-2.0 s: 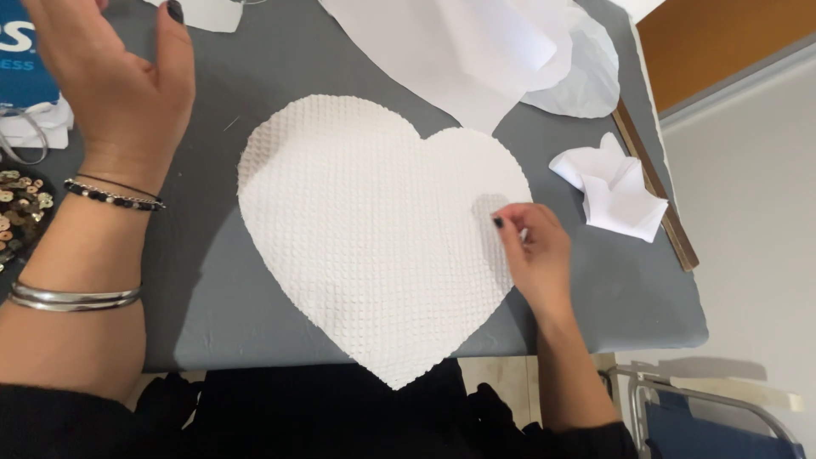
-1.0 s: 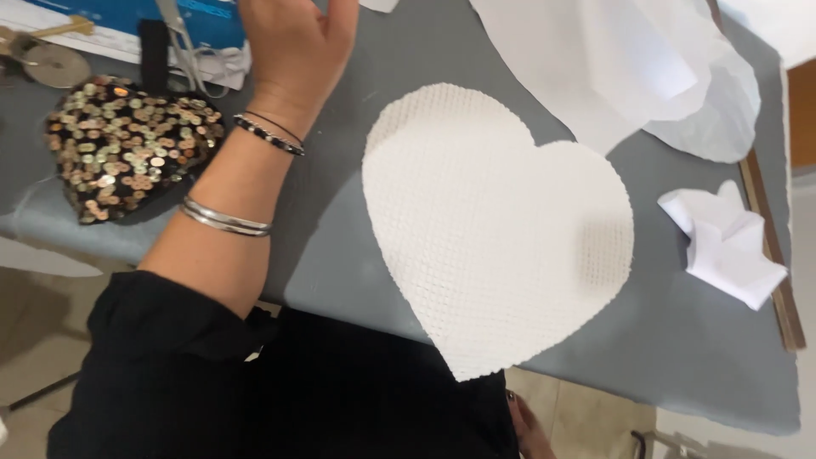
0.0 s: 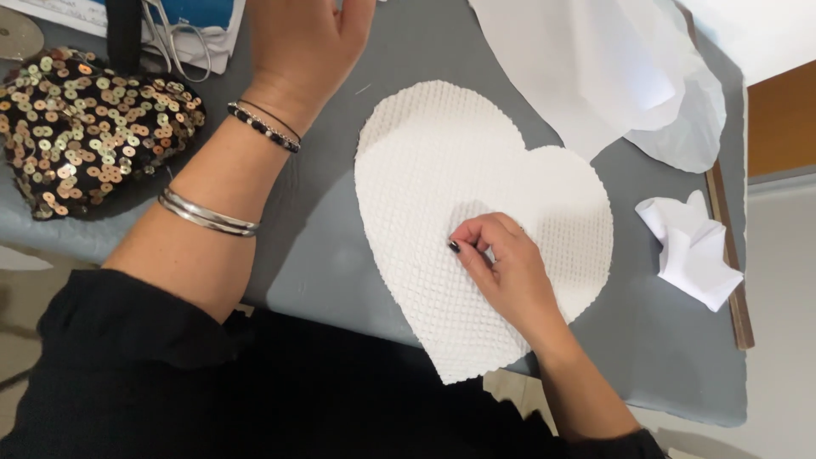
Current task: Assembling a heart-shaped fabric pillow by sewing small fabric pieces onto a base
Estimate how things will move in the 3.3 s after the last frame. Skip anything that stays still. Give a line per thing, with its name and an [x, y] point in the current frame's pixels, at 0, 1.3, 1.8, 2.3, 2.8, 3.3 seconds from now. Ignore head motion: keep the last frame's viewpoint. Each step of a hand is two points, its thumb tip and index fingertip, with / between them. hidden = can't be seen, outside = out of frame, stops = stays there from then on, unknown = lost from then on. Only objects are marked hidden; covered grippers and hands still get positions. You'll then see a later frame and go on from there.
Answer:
left hand: outside/[342, 3] outside outside [402, 9]/[381, 19] [399, 30]/[391, 34] [396, 27]/[348, 51]

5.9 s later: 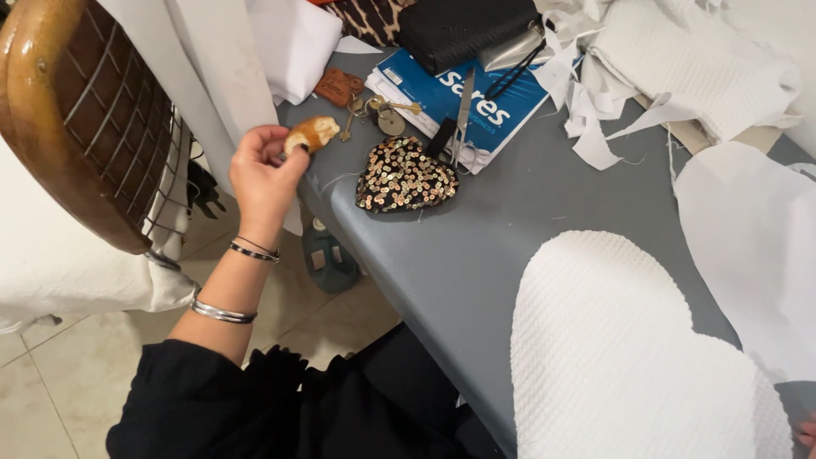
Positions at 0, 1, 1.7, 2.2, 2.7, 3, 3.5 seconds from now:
piece of bread: [312, 134] hidden hidden [511, 405] [332, 144] [323, 144] [312, 139]

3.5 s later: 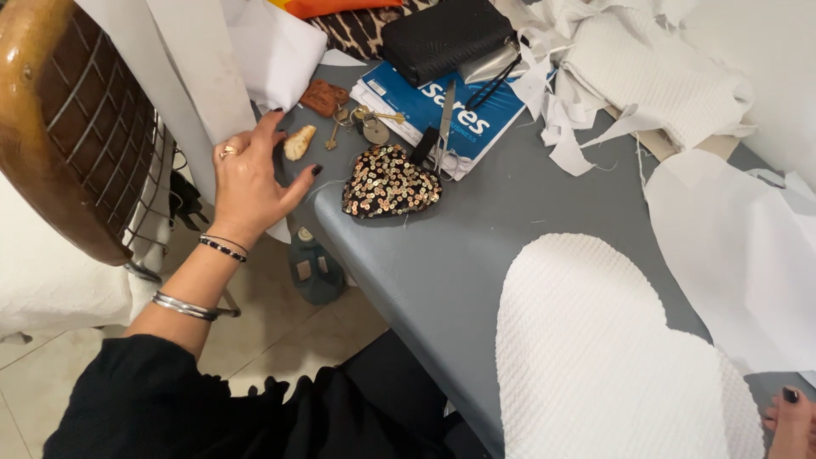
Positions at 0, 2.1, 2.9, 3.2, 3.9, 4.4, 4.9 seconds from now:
small white fabric scrap: [532, 84] [532, 84] [546, 53] [555, 64] [723, 393] [695, 403] [694, 398]
left hand: [310, 170]/[281, 117] outside [529, 88]/[548, 69] [546, 51]/[539, 64] [751, 379]/[760, 366] [687, 397]/[729, 376] [696, 391]/[708, 380]
right hand: [793, 384]/[775, 393] [801, 394]/[787, 408] [791, 397]/[779, 420] [788, 397]/[777, 415] [683, 399]/[690, 403] [710, 406]/[704, 400] [677, 401]/[689, 378]

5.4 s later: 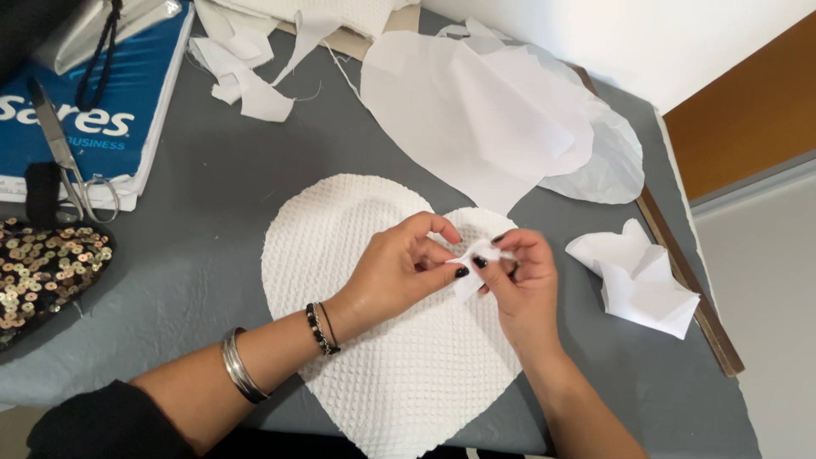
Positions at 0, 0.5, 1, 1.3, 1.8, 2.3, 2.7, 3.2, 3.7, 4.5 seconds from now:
small white fabric scrap: [476, 265] [463, 260] [477, 265] [475, 270] [462, 273] [461, 276] [461, 264] [477, 284] [462, 281] [226, 66]
left hand: [459, 275]/[458, 241] [457, 266]/[463, 246] [463, 269]/[459, 251] [468, 269]/[493, 263] [453, 267]/[468, 255] [460, 278]/[459, 272] [460, 250]/[460, 248] [472, 288]/[492, 278] [461, 261]/[473, 263] [199, 77]/[212, 89]
right hand: [478, 256]/[500, 245] [463, 274]/[466, 260] [475, 275]/[478, 268] [467, 279]/[475, 272] [459, 286]/[477, 268] [466, 281]/[472, 263] [491, 269]/[481, 258] [487, 279]/[503, 274] [484, 270]/[484, 267] [475, 283]/[481, 287]

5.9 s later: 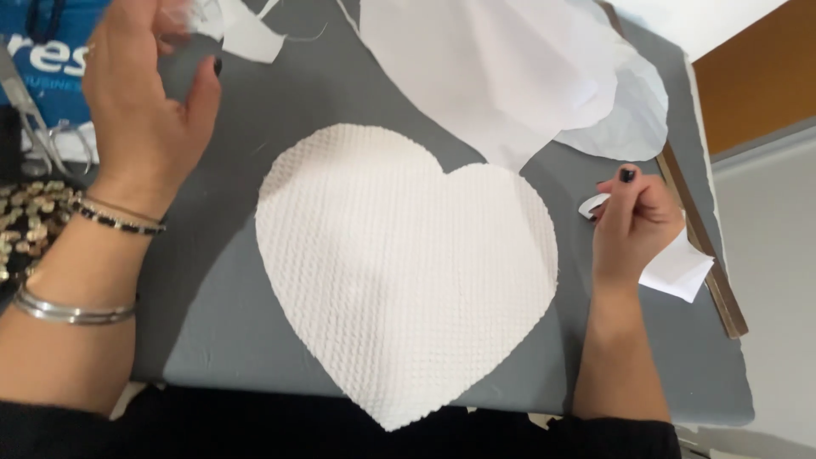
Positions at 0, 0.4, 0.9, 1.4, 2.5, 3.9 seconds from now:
left hand: [202, 48]/outside [260, 87]/[252, 86] [253, 89]/[248, 94] [256, 87]/[252, 92] [260, 94]/[257, 96] [262, 96]/[259, 99]
right hand: [636, 168]/[610, 213] [598, 172]/[587, 217] [594, 177]/[580, 211] stops

